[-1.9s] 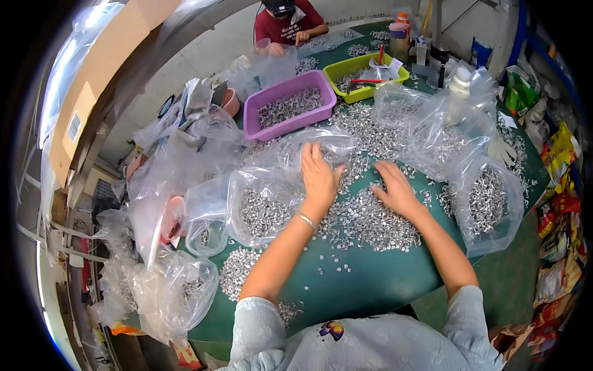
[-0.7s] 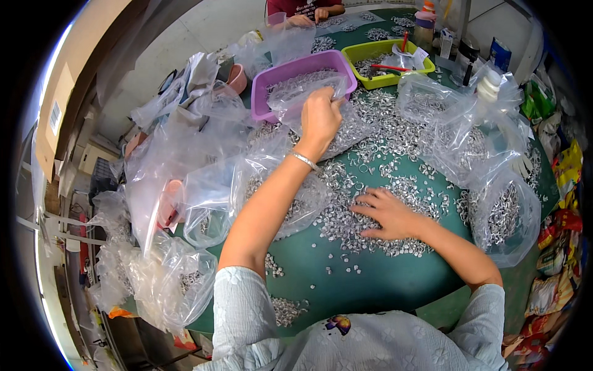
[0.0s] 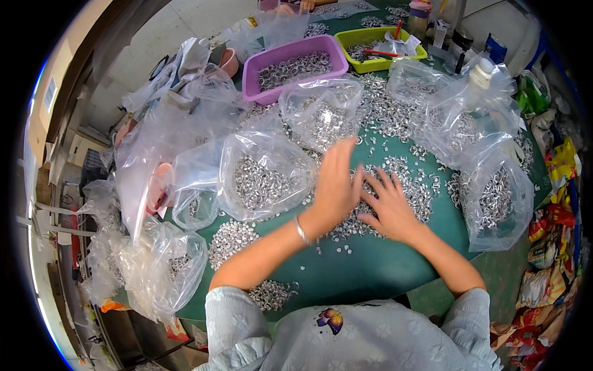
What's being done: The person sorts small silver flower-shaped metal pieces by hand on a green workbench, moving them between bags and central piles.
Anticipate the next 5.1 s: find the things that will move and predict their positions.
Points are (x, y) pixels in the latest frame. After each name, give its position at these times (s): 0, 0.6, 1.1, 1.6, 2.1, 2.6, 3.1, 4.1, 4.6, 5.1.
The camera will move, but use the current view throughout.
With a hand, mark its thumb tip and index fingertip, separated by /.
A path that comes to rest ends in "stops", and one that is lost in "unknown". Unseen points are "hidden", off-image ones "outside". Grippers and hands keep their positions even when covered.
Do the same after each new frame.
handful of curved silver pieces: (276, 296) (276, 296) (276, 296) (276, 296) (279, 288) (292, 294) (314, 313) (310, 315) (280, 323) (291, 259)
large pile of mixed silver pieces: (380, 202) (388, 192) (380, 200) stops
left hand: (359, 166)/(353, 136) (362, 226)/(356, 201) (347, 261)/(341, 235) (264, 302)/(252, 292) (270, 294)/(259, 280) (308, 307)/(331, 306) (305, 294)/(319, 292) (305, 303)/(316, 303) (275, 310)/(287, 311) (283, 244)/(294, 238)
right hand: (358, 218)/(358, 189) (384, 228)/(374, 207) (362, 256)/(352, 232) (340, 283)/(327, 264) (286, 301)/(272, 270) (308, 305)/(293, 289) (322, 329)/(311, 320) (295, 311)/(284, 308) (307, 288)/(300, 283) (330, 275)/(322, 266)

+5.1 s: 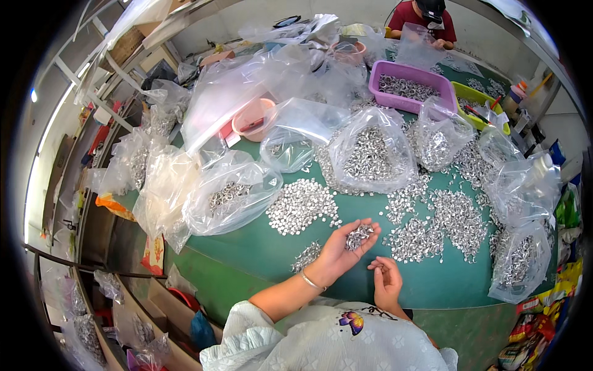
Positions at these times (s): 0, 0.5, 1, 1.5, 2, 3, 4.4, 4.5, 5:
handful of curved silver pieces: (359, 237) (359, 208) (361, 177) (357, 149) hidden hidden hidden hidden hidden
left hand: (358, 220)/(368, 221) (356, 193)/(363, 191) (356, 166)/(363, 161) (356, 143)/(359, 140) (321, 278)/(304, 254) (324, 291)/(339, 293) (359, 133)/(349, 120) (367, 146)/(362, 130) (389, 255)/(403, 246)
right hand: (376, 269)/(376, 257) (371, 270)/(370, 259) (370, 269)/(369, 260) (374, 268)/(371, 260) (320, 261)/(316, 240) (320, 320)/(307, 310) (410, 268)/(415, 257) (418, 263)/(430, 248) (431, 254)/(434, 244)

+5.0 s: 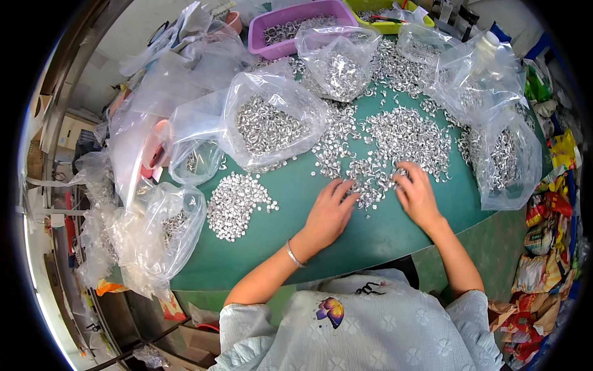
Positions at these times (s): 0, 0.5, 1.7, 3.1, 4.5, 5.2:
large pile of mixed silver pieces: (394, 150) (392, 155) (383, 158) (375, 159) (384, 156) (387, 157)
left hand: (349, 210)/(358, 195) (330, 181)/(331, 162) (342, 235)/(345, 218) (302, 241)/(310, 236) (321, 194)/(320, 181) (303, 200)/(305, 184)
right hand: (397, 188)/(394, 177) (386, 186)/(386, 160) (377, 214)/(377, 204) (373, 189)/(373, 186) (348, 187)/(348, 184) (350, 184)/(357, 182)

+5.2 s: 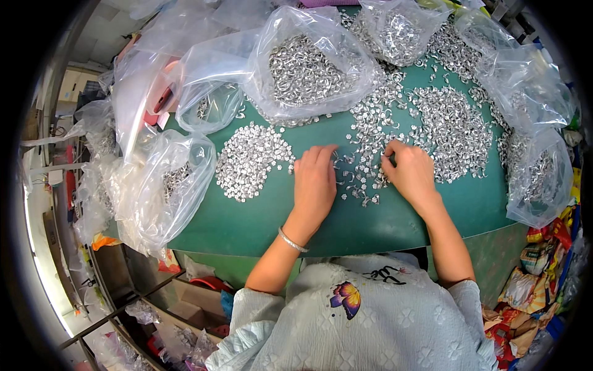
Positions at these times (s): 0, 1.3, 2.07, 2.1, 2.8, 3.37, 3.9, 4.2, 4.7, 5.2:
large pile of mixed silver pieces: (424, 135) (431, 131) (431, 131) (431, 131) (441, 132) (440, 133) (442, 130) (442, 131) (444, 128) (444, 135)
left hand: (330, 165)/(336, 148) (375, 181)/(380, 168) (425, 183)/(436, 167) (425, 181)/(436, 165) (395, 154)/(409, 132) (402, 161)/(423, 149) (404, 154)/(416, 146) (411, 144)/(419, 136) (423, 143)/(429, 135) (431, 142)/(437, 135)
right hand: (384, 156)/(392, 156) (437, 175)/(430, 179) (438, 158)/(420, 163) (437, 157)/(421, 161) (432, 172)/(437, 156) (468, 169)/(467, 163) (433, 150)/(434, 144) (443, 150)/(445, 146) (444, 146)/(445, 147) (460, 125)/(459, 121)

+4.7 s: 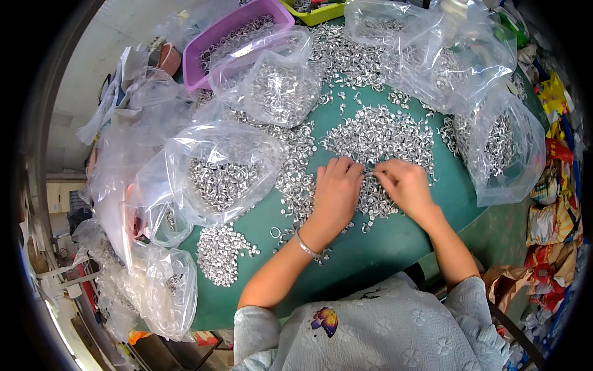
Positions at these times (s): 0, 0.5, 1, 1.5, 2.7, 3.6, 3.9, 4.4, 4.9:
large pile of mixed silver pieces: (375, 150) (378, 158) (374, 157) (378, 158) (360, 159) (363, 166) (348, 160) (354, 159) (358, 165)
small bunch of silver hooks: hidden hidden hidden hidden hidden (432, 172) (417, 171) hidden hidden
left hand: (358, 178)/(361, 168) (368, 171)/(370, 162) (361, 179)/(366, 168) (358, 155)/(369, 136) (340, 222)/(340, 201) (387, 146)/(389, 134) (394, 157)/(396, 143) (399, 178)/(408, 148) (348, 187)/(356, 159)
right hand: (380, 171)/(381, 172) (388, 141)/(387, 137) (398, 158)/(393, 147) (390, 187)/(373, 165) (366, 193)/(368, 187) (426, 148)/(415, 153) (417, 147)/(401, 150) (434, 151)/(430, 144) (412, 171)/(405, 163)

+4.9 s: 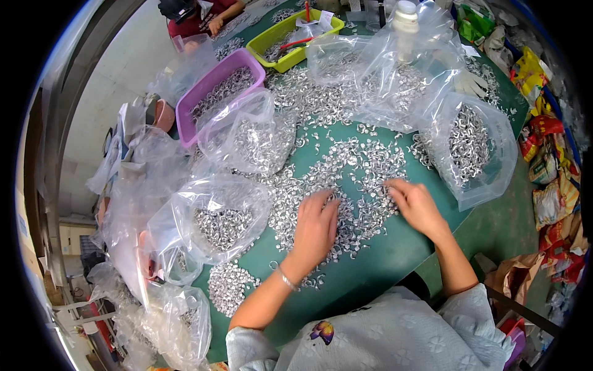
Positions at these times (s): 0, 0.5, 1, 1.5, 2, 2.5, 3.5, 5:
large pile of mixed silver pieces: (341, 195) (339, 198) (330, 202) (331, 202) (331, 203) (336, 196) (330, 199) (330, 199)
left hand: (335, 217)/(337, 190) (346, 235)/(351, 208) (337, 264)/(339, 236) (341, 267)/(339, 243) (357, 257)/(355, 230) (346, 249)/(340, 228) (340, 256)/(324, 237) (291, 227)/(296, 218)
right hand: (392, 192)/(384, 185) (393, 209)/(376, 198) (385, 170)/(383, 172) (361, 224)/(355, 215) (406, 181)/(401, 185) (470, 171)/(457, 162) (348, 240)/(333, 223) (328, 201)/(319, 196)

